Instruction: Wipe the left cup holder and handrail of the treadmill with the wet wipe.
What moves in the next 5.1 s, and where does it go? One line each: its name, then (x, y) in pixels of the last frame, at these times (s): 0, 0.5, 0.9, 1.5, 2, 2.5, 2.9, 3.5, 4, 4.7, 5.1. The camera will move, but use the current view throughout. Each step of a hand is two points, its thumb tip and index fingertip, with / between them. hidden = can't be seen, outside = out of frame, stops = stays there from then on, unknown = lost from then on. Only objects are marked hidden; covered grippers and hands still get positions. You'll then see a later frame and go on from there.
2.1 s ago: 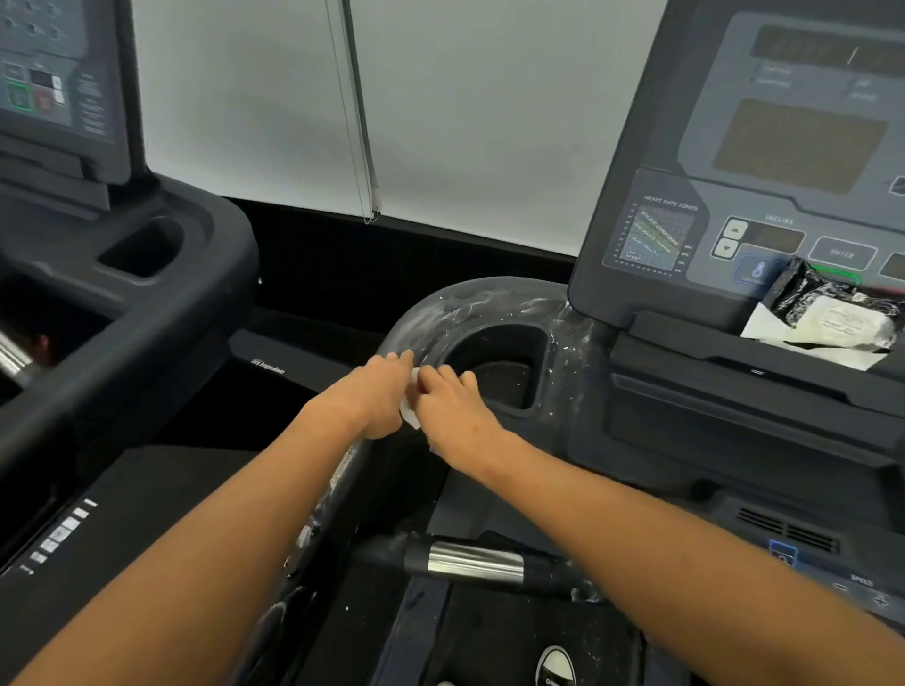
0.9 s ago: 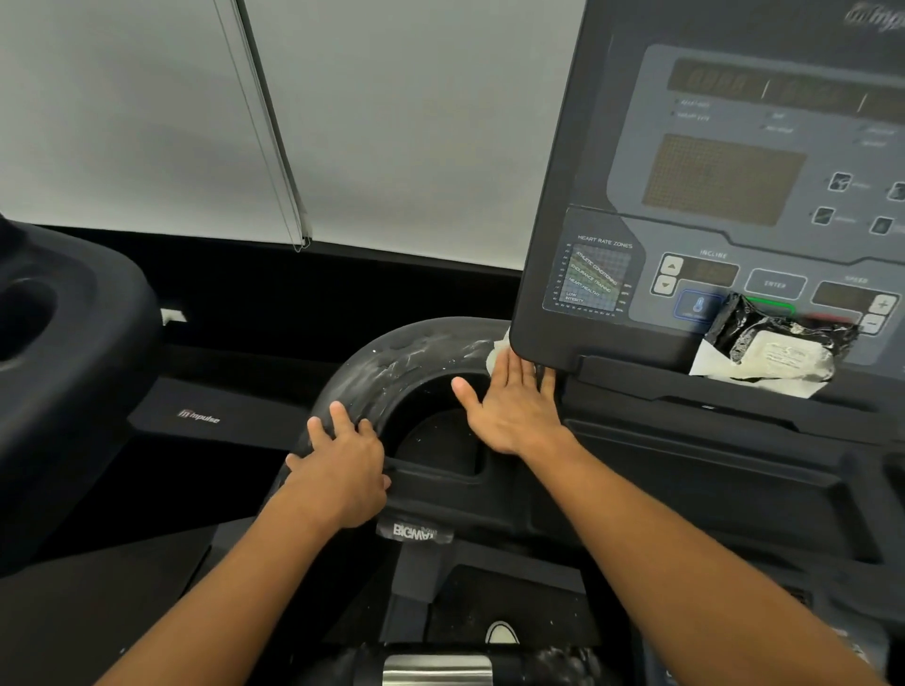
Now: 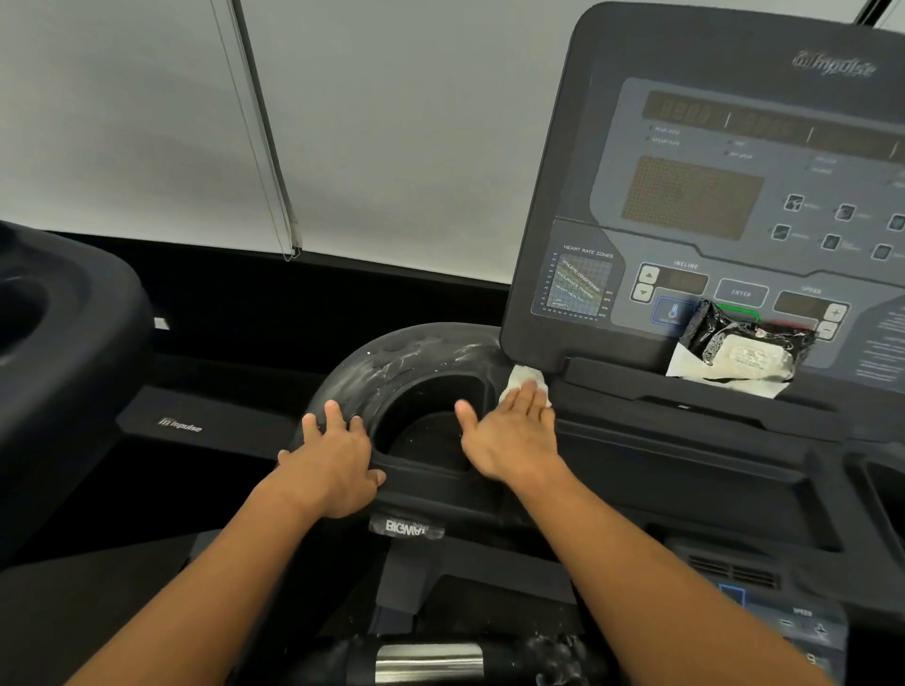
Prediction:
white wet wipe: (525, 383) (492, 352) (409, 351) (487, 357) (353, 436) (430, 346) (325, 368) (315, 381) (404, 329) (486, 351) (482, 456)
left hand: (379, 471)/(354, 412) (369, 471)/(352, 412) (358, 455)/(344, 393) (329, 469)/(312, 403) (332, 467)/(312, 390) (304, 481)/(316, 399) (311, 478)/(308, 412) (311, 485)/(298, 407) (317, 487)/(304, 426) (307, 495)/(315, 416) (305, 493)/(315, 417)
right hand: (472, 401)/(529, 384) (465, 388)/(492, 354) (367, 392)/(388, 354) (455, 373)/(483, 365) (331, 494)/(331, 447) (417, 378)/(438, 340) (325, 399)/(322, 377) (315, 427)/(305, 396) (382, 364)/(395, 337) (462, 392)/(488, 359) (441, 496)/(483, 441)

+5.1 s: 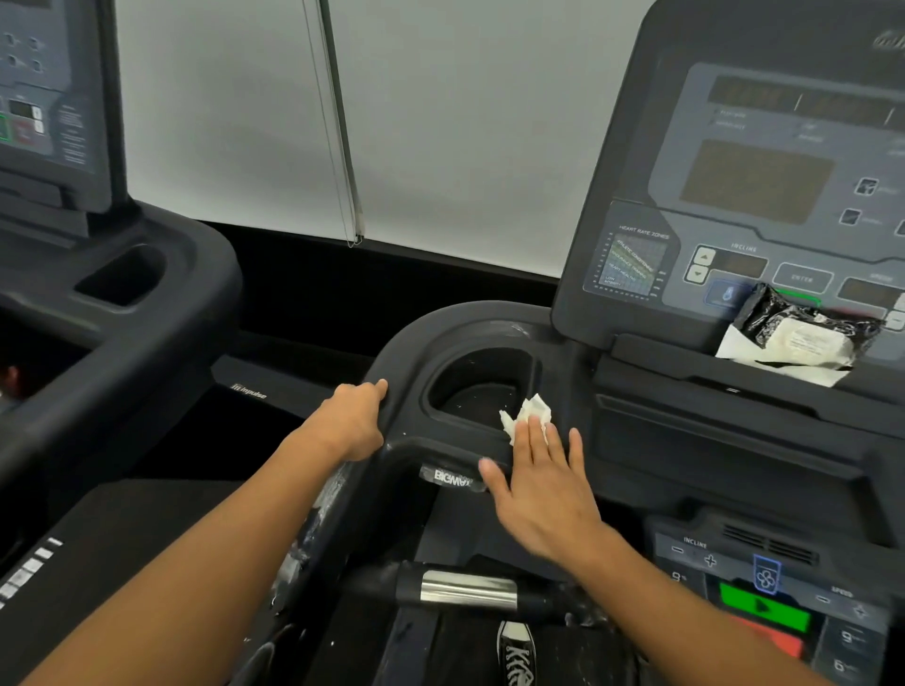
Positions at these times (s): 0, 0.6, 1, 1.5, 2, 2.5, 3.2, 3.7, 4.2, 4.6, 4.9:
white wet wipe: (527, 417) (547, 379) (554, 357) (552, 398) (494, 352) (466, 382) (471, 396) (475, 406) (453, 401) (482, 379) (510, 359)
right hand: (489, 446)/(529, 406) (509, 405)/(554, 373) (521, 372)/(573, 356) (579, 403)/(553, 387) (456, 343)/(466, 367) (473, 387)/(480, 397) (496, 385)/(492, 394) (492, 395)/(479, 404) (466, 405)/(459, 400) (490, 423)/(489, 434) (535, 343)/(535, 351)

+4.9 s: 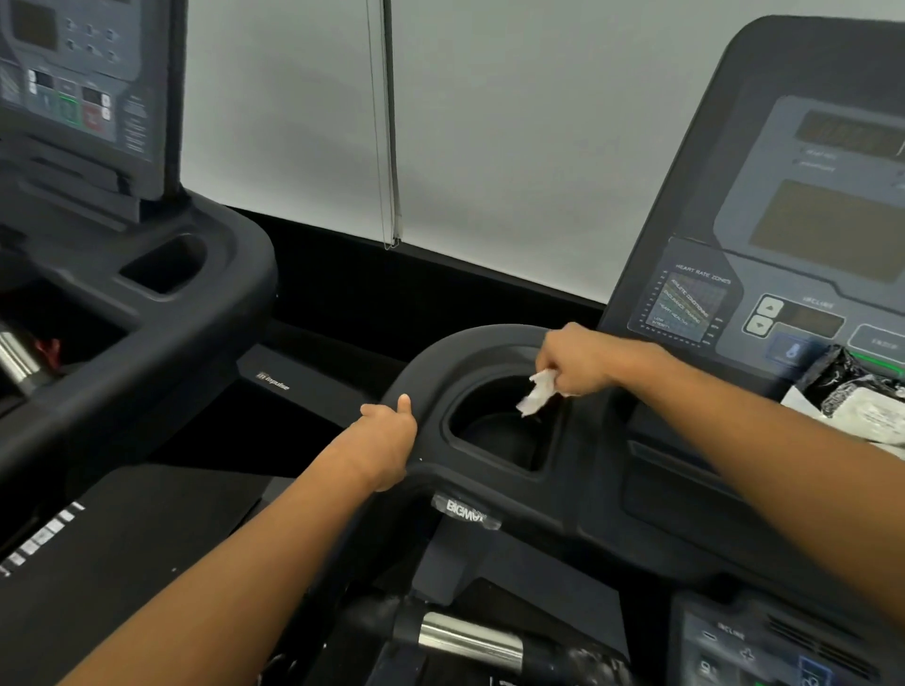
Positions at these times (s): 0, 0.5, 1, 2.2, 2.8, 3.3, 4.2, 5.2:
white wet wipe: (539, 392) (497, 440) (455, 393) (365, 458) (355, 462) (258, 592) (345, 460) (414, 488)
left hand: (384, 456)/(407, 386) (390, 458)/(406, 385) (381, 460)/(391, 397) (332, 537)/(300, 470) (296, 610)/(269, 552) outside outside outside
right hand: (568, 378)/(567, 387) (508, 435)/(503, 430) (450, 396)/(466, 398) (388, 491)/(365, 465) (357, 462)/(363, 422) (262, 635)/(256, 568) (318, 482)/(343, 440) (395, 450)/(397, 485)

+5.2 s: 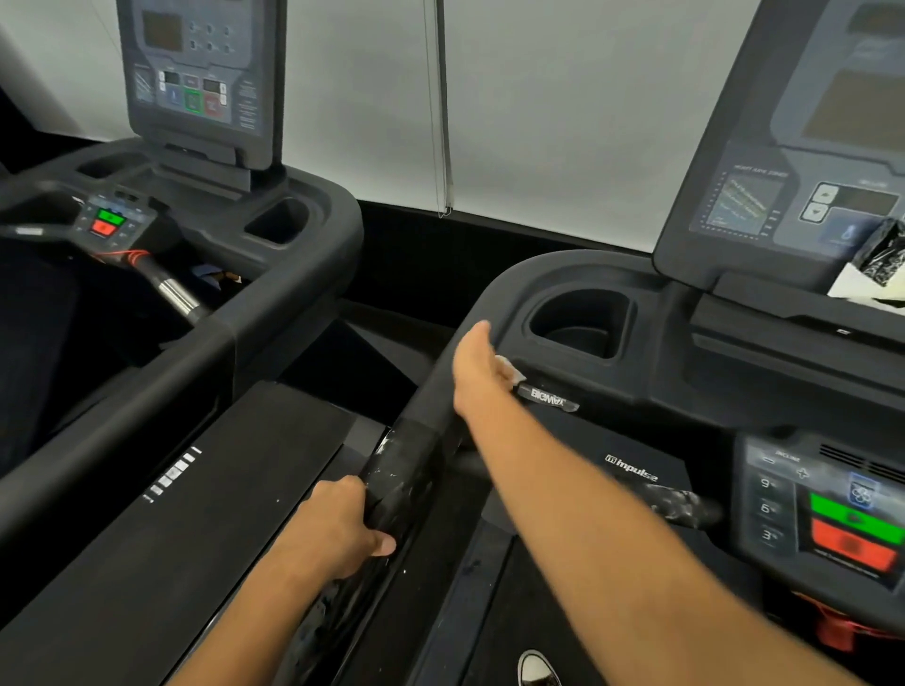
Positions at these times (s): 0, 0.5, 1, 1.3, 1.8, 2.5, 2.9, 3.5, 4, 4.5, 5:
white wet wipe: (506, 372) (492, 362) (494, 372) (483, 406) (477, 403) (488, 406) (497, 412) (562, 395) (459, 390) (388, 436) (390, 427)
left hand: (392, 537)/(365, 511) (393, 540)/(365, 511) (395, 539)/(366, 514) (394, 540)/(365, 504) (394, 540)/(365, 501) (394, 541)/(366, 511) (394, 541)/(367, 509) (392, 543)/(362, 509) (384, 549)/(341, 493) outside/(247, 643) outside/(244, 651)
right hand: (492, 336)/(490, 376) (545, 330)/(521, 355) (498, 361)/(500, 363) (479, 421)/(469, 422) (473, 425)/(467, 420) (492, 445)/(485, 427) (523, 410)/(513, 396) (612, 418)/(601, 409) (488, 401)/(458, 380) (354, 499)/(368, 455) (413, 451)/(392, 426)

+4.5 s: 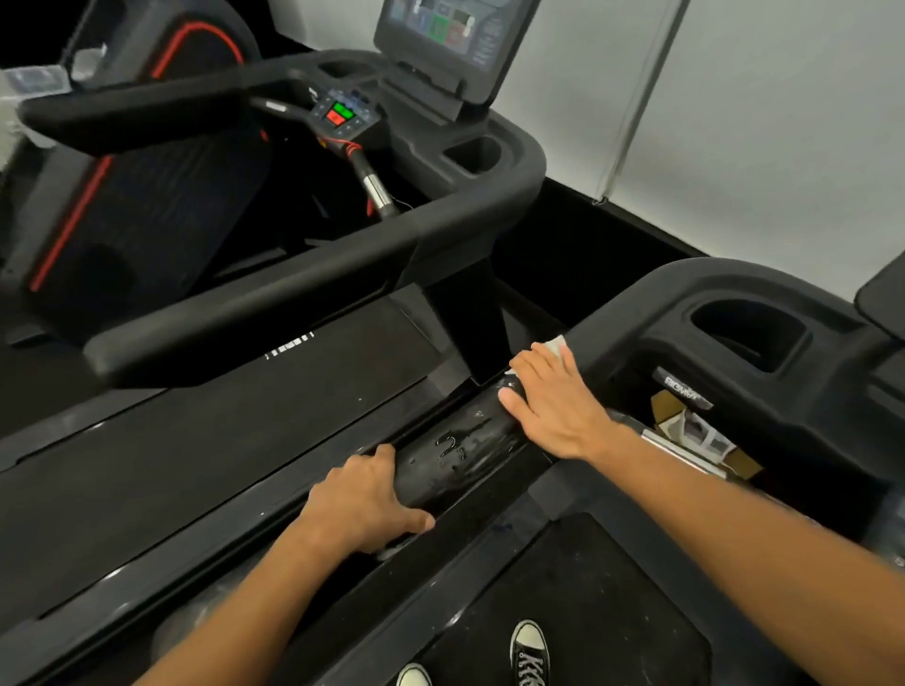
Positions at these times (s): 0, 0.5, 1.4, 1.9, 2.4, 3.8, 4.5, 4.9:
white wet wipe: (546, 352) (545, 348) (514, 368) (470, 389) (431, 423) (424, 432) (362, 483) (323, 510)
left hand: (437, 518)/(392, 456) (430, 522)/(388, 460) (376, 571)/(339, 499) (377, 575)/(341, 505) (376, 577)/(341, 509) (273, 655)/(229, 559) outside/(202, 570) outside/(207, 557)
right hand: (506, 387)/(515, 364) (560, 374)/(544, 349) (531, 378)/(514, 362) (504, 396)/(480, 390) (456, 434)/(443, 418) (432, 466)/(423, 441) (369, 529)/(368, 478) (356, 568)/(327, 516)

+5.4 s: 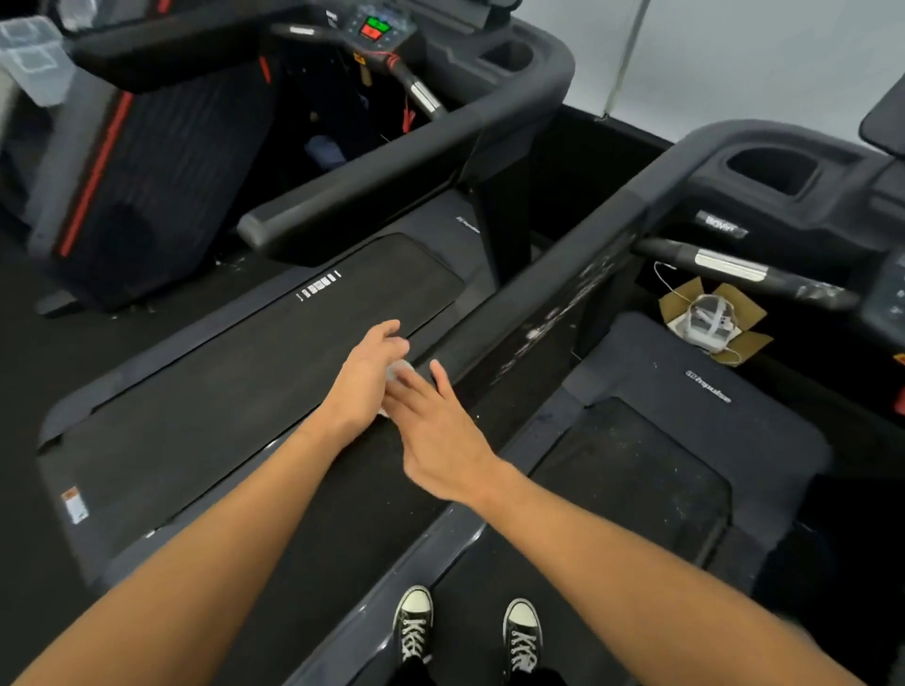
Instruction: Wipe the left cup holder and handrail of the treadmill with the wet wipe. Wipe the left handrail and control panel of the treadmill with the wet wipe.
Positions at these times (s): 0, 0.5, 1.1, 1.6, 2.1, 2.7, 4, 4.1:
white wet wipe: (396, 376) (388, 374) (482, 315) (519, 337) (493, 367) (535, 349) (625, 259) (651, 234)
left hand: (404, 332)/(408, 322) (373, 300)/(410, 326) (429, 295)/(454, 319) (475, 344)/(486, 317) (503, 326)/(510, 298) (564, 296)/(558, 269) (572, 280)/(567, 261) (575, 281)/(569, 261)
right hand: (413, 428)/(384, 388) (394, 385)/(404, 377) (460, 346)/(497, 315) (509, 322)/(517, 326) (486, 369)/(511, 369) (567, 329)/(545, 324) (619, 257)/(607, 259) (638, 242)/(631, 241)

